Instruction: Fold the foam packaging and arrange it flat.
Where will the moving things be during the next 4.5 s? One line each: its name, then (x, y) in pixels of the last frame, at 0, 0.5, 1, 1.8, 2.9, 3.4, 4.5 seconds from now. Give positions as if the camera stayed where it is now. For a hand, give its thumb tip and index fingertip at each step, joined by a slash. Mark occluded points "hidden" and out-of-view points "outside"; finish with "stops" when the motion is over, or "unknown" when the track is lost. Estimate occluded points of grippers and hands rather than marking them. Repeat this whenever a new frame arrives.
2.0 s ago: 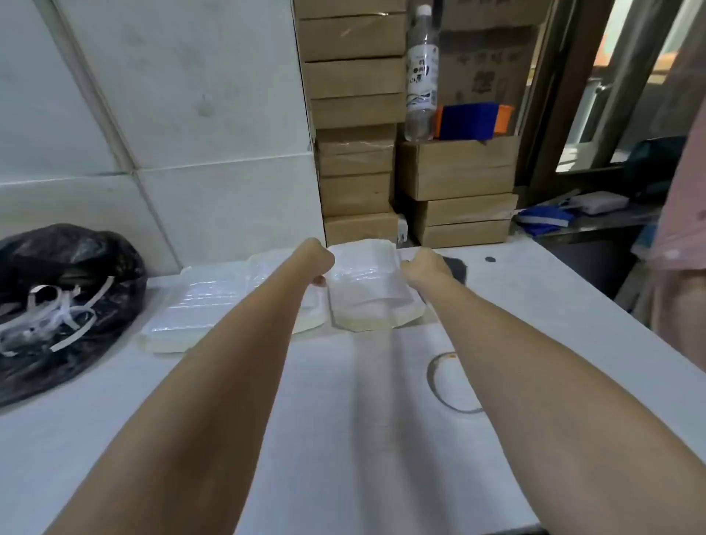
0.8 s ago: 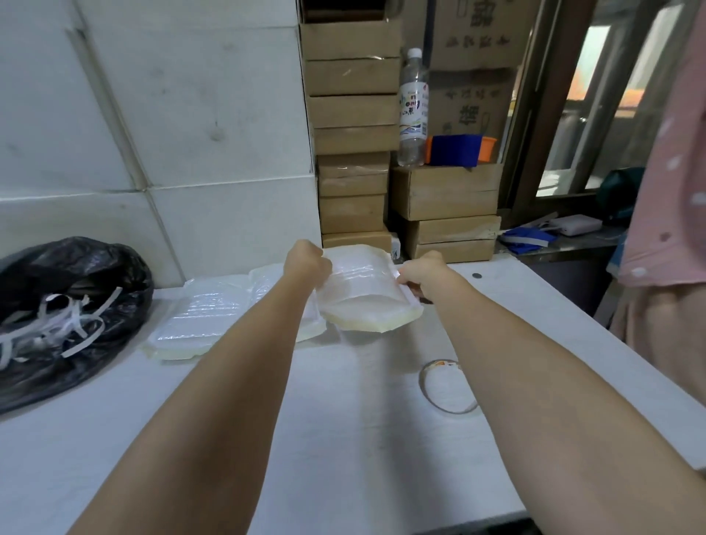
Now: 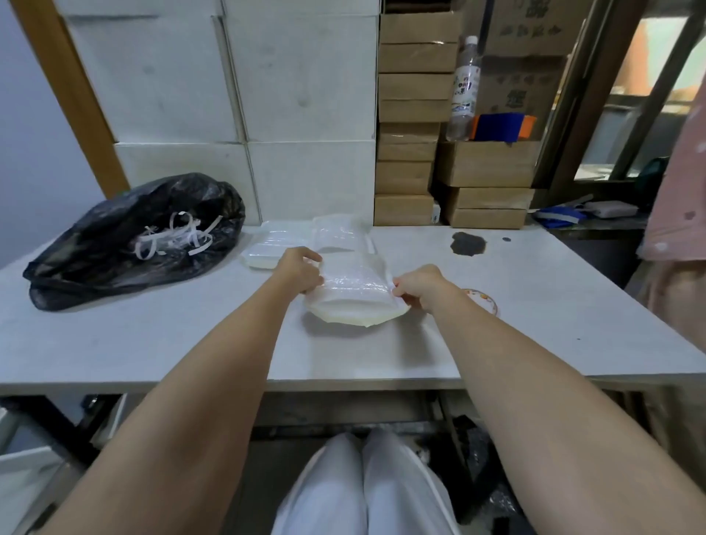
white foam packaging pouch: (354, 289) (351, 317) (350, 320) (353, 296) (341, 287) (340, 284) (346, 283)
left hand: (321, 279)/(320, 263) (319, 303)/(315, 287) (302, 293)/(313, 275) (322, 305)/(324, 315) (321, 282)/(309, 300) (314, 257)/(303, 251) (354, 298)/(336, 294)
right hand: (397, 299)/(397, 289) (395, 315)/(394, 310) (411, 298)/(397, 284) (383, 304)/(381, 305) (336, 296)/(344, 271) (345, 300)/(347, 269) (360, 294)/(360, 261)

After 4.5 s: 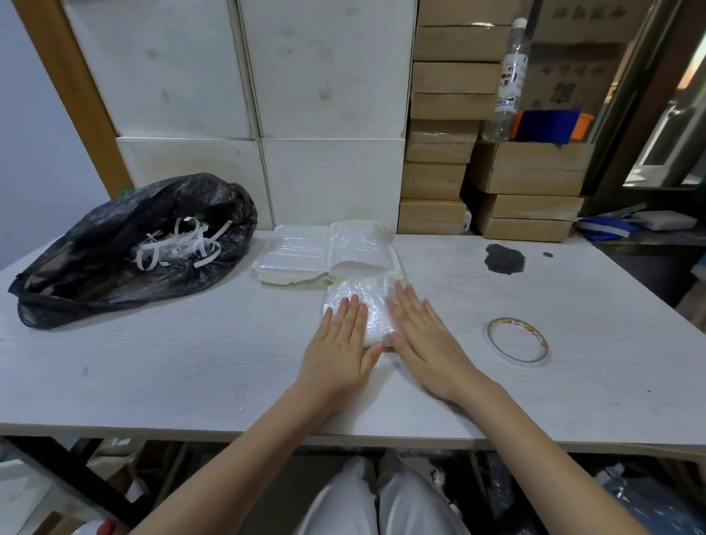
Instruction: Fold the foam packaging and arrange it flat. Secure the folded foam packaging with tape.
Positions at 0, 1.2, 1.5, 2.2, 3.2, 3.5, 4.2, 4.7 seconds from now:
white foam packaging pouch: (370, 310) (374, 319) (375, 321) (379, 321) (373, 316) (377, 318) (400, 320) (398, 319)
thin tape roll: (516, 341) (516, 341) (516, 341) (516, 341) (516, 341) (516, 341) (510, 338) (479, 287)
left hand: (381, 333)/(357, 321) (344, 311)/(354, 304) (354, 343)/(350, 335) (353, 360)/(360, 318) (363, 348)/(366, 305) (363, 347)/(368, 305) (367, 323)/(366, 315) (361, 322)/(364, 323)
right hand: (389, 331)/(388, 288) (418, 318)/(408, 307) (422, 335)/(404, 323) (399, 300)/(393, 273) (372, 336)/(371, 297) (402, 322)/(399, 295) (507, 341)/(497, 332) (480, 313)/(481, 317)

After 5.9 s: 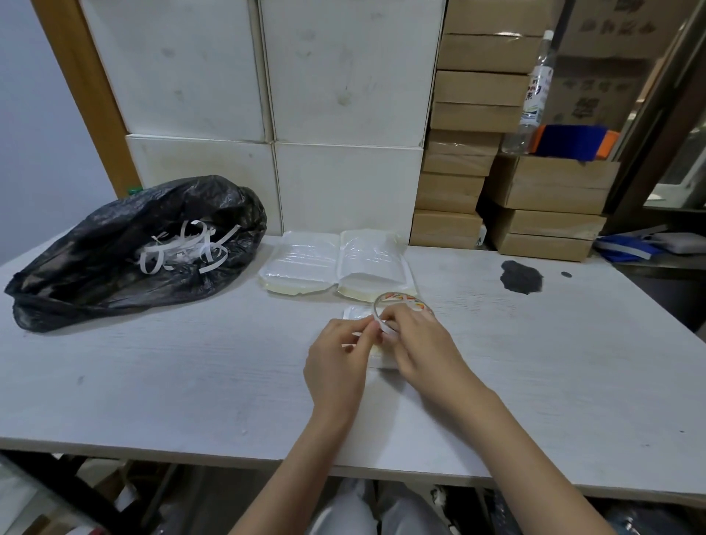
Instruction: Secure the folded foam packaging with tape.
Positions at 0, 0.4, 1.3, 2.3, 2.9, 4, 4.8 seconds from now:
thin tape roll: (400, 311) (403, 314) (398, 314) (393, 311) (394, 309) (416, 298) (447, 341)
left hand: (377, 322)/(383, 324) (396, 328)/(375, 294) (382, 332)/(385, 317) (376, 323)/(373, 305) (376, 325)/(372, 315) (369, 322)/(363, 327) (365, 317)/(360, 327)
right hand: (392, 334)/(381, 319) (392, 335)/(388, 333) (388, 331)/(379, 323) (375, 347)/(376, 348) (383, 344)/(385, 351) (393, 323)/(411, 329) (403, 329)/(421, 342)

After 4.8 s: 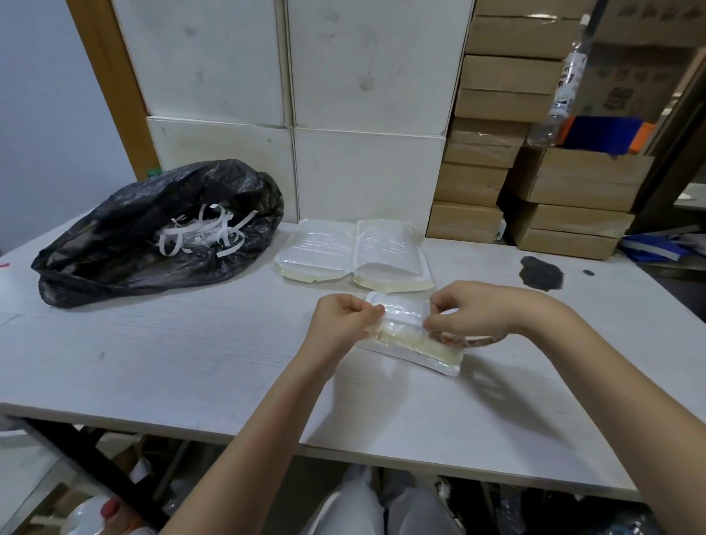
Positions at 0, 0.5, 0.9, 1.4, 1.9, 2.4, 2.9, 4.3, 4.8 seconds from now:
white foam packaging pouch: (406, 334) (406, 334) (406, 334) (394, 329) (404, 333) (411, 332) (412, 329) (428, 320) (420, 323)
thin tape roll: (469, 333) (462, 338) (463, 343) (461, 346) (471, 345) (492, 327) (511, 351) (519, 360) (509, 384)
left hand: (383, 307)/(378, 316) (370, 311)/(365, 318) (368, 314)/(360, 321) (364, 318)/(347, 303) (395, 320)/(403, 314) (381, 329)/(393, 321) (381, 333)/(395, 320) (459, 351)/(454, 332) (463, 377)/(443, 368)
right hand: (421, 320)/(439, 334) (403, 326)/(423, 338) (403, 329)/(422, 341) (412, 327)/(422, 339) (413, 332)/(424, 334) (424, 305)/(456, 302) (436, 325)/(473, 321) (467, 326)/(472, 335) (464, 344)/(463, 350)

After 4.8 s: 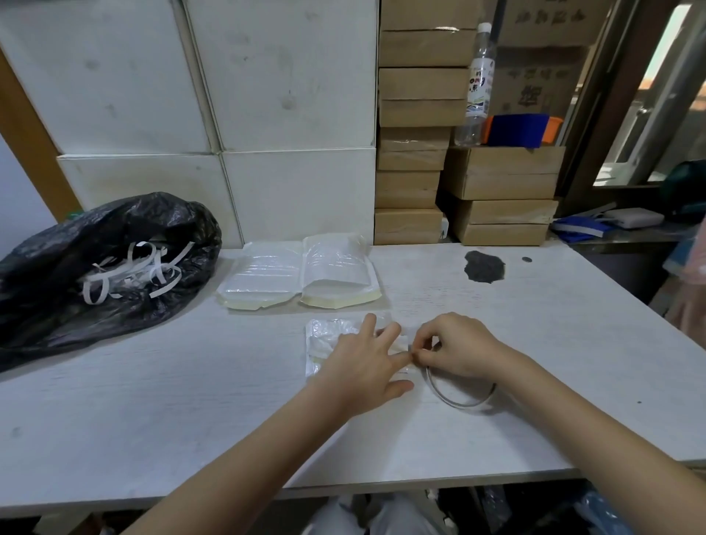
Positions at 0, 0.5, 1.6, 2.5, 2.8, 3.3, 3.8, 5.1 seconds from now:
thin tape roll: (460, 383) (482, 367) (447, 336) (455, 346) stops
left hand: (412, 386)/(396, 378) (407, 337)/(409, 327) (397, 347)/(387, 332) (352, 341)/(367, 340) (292, 350)/(285, 343) (303, 362)/(303, 351) (300, 359)/(289, 344) (291, 360)/(274, 355)
right hand: (413, 350)/(413, 356) (443, 319)/(440, 315) (438, 334)/(438, 346) (371, 341)/(369, 340) (359, 347)/(357, 333) (302, 340)/(308, 345) (305, 350)/(300, 360) (294, 358)/(302, 355)

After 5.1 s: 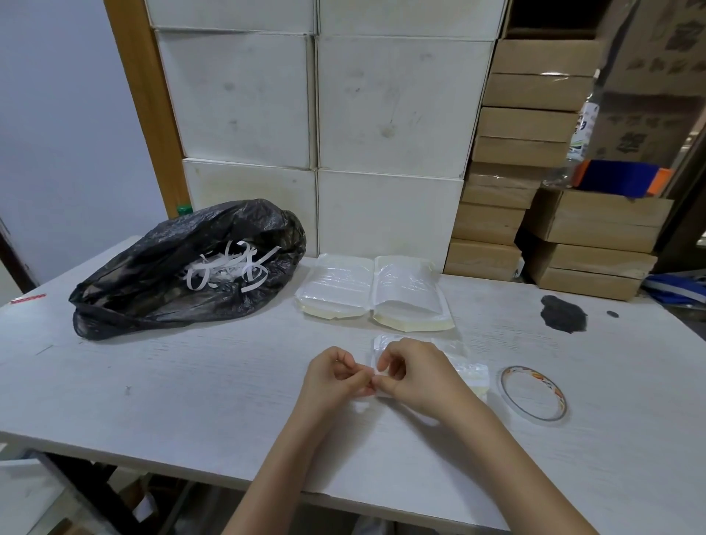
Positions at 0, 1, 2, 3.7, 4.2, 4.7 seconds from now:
white foam packaging pouch: (430, 373) (433, 370) (444, 376) (421, 373) (438, 377) (456, 382)
white tape backing strip: hidden hidden hidden (462, 259) (347, 313) (260, 354)
left hand: (365, 374)/(352, 367) (359, 369)/(379, 367) (380, 376)/(392, 361) (373, 373)/(388, 359) unknown
right hand: (371, 374)/(379, 372) (379, 370)/(386, 374) (389, 365)/(394, 358) (416, 294)/(420, 292) (255, 351)/(253, 344) (347, 299)/(353, 311)

